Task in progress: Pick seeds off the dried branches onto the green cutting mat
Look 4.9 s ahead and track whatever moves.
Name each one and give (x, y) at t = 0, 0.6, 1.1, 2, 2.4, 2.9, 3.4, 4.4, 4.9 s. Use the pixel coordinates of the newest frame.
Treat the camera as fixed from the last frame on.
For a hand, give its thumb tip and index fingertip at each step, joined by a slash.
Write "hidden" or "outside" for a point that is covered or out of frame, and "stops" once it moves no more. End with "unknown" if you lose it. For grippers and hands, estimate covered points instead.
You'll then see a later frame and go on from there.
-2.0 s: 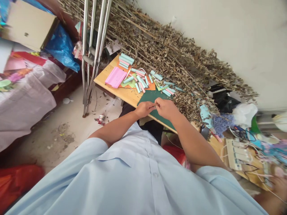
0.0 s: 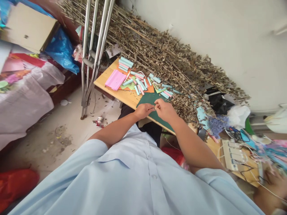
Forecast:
right hand: (157, 108)/(154, 103) (156, 107)/(154, 106) (159, 107)/(156, 103) (158, 110)/(153, 111) (157, 109)/(154, 111) (159, 108)/(156, 107) (157, 109)/(155, 104) stops

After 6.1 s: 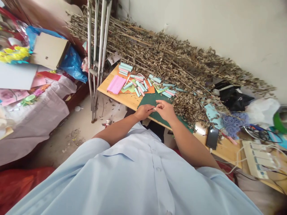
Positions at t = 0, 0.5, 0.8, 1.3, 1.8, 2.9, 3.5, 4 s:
right hand: (155, 108)/(155, 101) (156, 108)/(157, 103) (156, 109)/(153, 107) stops

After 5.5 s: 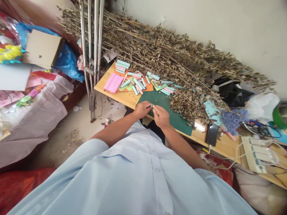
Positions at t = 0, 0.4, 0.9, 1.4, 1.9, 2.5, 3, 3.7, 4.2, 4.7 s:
light blue paper roll: (152, 106) (152, 106) (156, 106) (161, 105) (163, 111) (163, 122) (162, 121) (161, 119) (161, 120) (161, 123)
left hand: (152, 107)/(153, 108) (151, 107)/(152, 109) (151, 107)/(152, 109) (156, 110)/(155, 103) (163, 115)/(163, 111) (163, 133)/(165, 108) (163, 132)/(163, 106) (163, 130)/(162, 105) (162, 131)/(162, 106) (161, 132)/(162, 110)
right hand: (154, 111)/(151, 106) (154, 110)/(150, 107) (152, 110)/(150, 105) (167, 103)/(167, 102) (166, 108)/(165, 108) (165, 115)/(164, 111) (165, 115)/(163, 111) (160, 124)/(157, 126) (160, 120)/(158, 123) (160, 116)/(158, 119)

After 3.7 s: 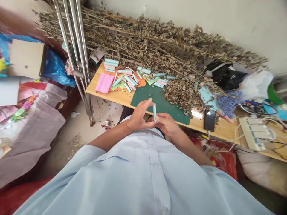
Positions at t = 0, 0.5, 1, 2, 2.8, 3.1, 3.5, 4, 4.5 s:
left hand: (158, 124)/(153, 99) (158, 124)/(153, 100) (158, 126)/(154, 104) (153, 112)/(156, 111) (150, 106)/(152, 109) (148, 106)/(152, 105) (159, 130)/(156, 100) (157, 119)/(155, 100) (158, 121)/(154, 98)
right hand: (155, 118)/(152, 120) (155, 114)/(154, 118) (154, 110)/(152, 113) (154, 116)/(152, 117) (153, 116)/(150, 117) (153, 116)/(151, 116) (154, 113)/(154, 114) (153, 112)/(154, 114) (155, 111)/(154, 112)

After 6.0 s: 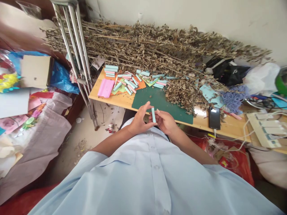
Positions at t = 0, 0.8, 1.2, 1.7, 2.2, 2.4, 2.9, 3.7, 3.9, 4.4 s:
light blue paper roll: (153, 115) (152, 113) (155, 112) (154, 112) (140, 103) (114, 87) (106, 74) (109, 77) (109, 76) (112, 74)
left hand: (158, 125)/(150, 102) (153, 112)/(152, 111) (151, 112)/(150, 109) (149, 110)/(149, 109) (137, 103)/(136, 103) (115, 88)/(114, 87) (105, 76)/(106, 75) (106, 79)/(108, 73) (106, 78)/(107, 72) (132, 97)/(132, 97)
right hand: (156, 111)/(152, 114) (151, 116)/(151, 116) (156, 115)/(157, 113) (158, 114)/(157, 110) (158, 109)/(157, 106) stops

